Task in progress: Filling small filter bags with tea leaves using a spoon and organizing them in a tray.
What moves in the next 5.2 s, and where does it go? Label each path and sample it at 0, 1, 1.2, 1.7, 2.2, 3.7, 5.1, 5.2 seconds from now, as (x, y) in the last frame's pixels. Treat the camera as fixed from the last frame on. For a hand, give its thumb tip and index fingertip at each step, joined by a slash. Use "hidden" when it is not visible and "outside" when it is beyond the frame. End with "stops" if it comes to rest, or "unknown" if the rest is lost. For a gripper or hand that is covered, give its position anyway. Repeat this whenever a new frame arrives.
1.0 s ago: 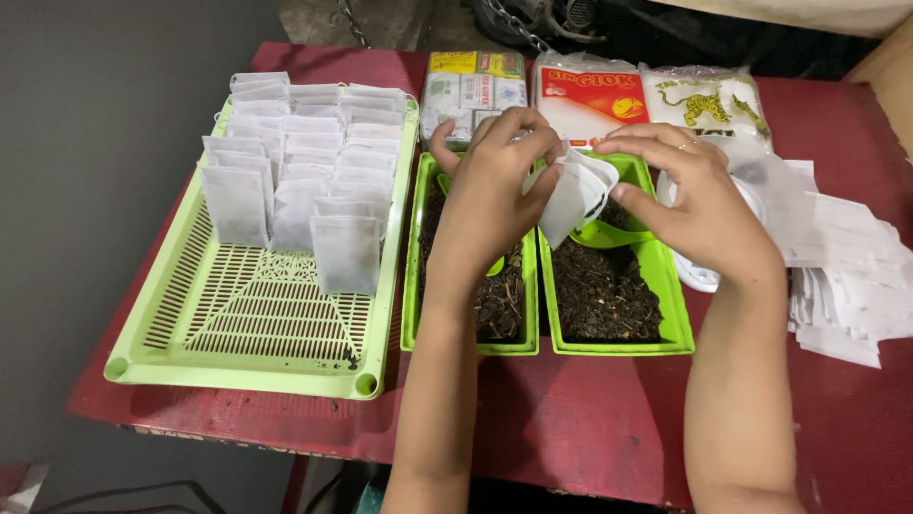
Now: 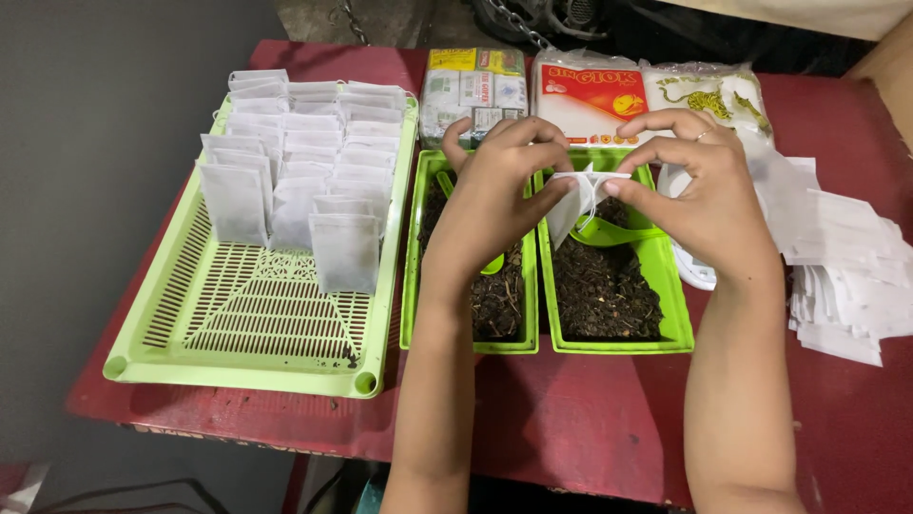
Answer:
white drawstring filter bag: (575, 201) (572, 212) (573, 219) (590, 193) (574, 181) stops
green plastic spoon: (622, 236) (622, 236) (622, 236) (622, 236) (623, 235) (583, 220) (617, 236) (618, 223)
left hand: (574, 187)/(571, 180) (586, 195)/(576, 192) (589, 197)/(579, 191) (571, 242)/(564, 213) (536, 230)/(525, 205) (548, 226)/(534, 185) (537, 223)/(526, 208) (540, 224)/(527, 208)
right hand: (603, 182)/(618, 181) (601, 188)/(599, 182) (592, 193)/(595, 186) (636, 173)/(642, 158) (672, 225)/(681, 206) (608, 200)/(607, 203) (637, 213)/(631, 215) (641, 205)/(634, 214)

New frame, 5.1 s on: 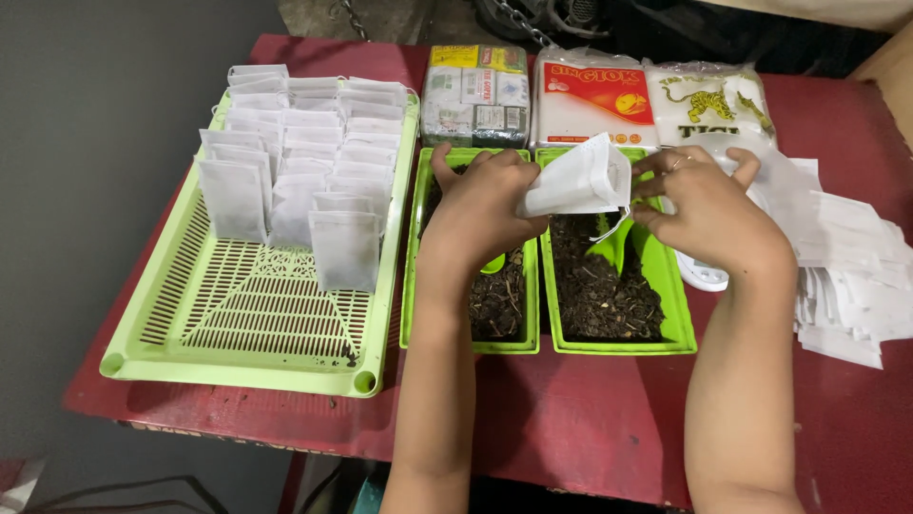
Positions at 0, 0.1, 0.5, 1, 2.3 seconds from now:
white drawstring filter bag: (579, 180) (579, 180) (576, 179) (559, 182) (583, 182)
green plastic spoon: (619, 236) (620, 223) (633, 195) (648, 179) (680, 139)
left hand: (540, 222)/(529, 207) (543, 223)/(530, 207) (537, 224)/(530, 204) (517, 224)/(517, 201) (572, 229)/(552, 208)
right hand: (640, 214)/(634, 215) (644, 206)/(637, 214) (656, 174)/(650, 182) (690, 144)/(680, 144) (766, 142)/(750, 125)

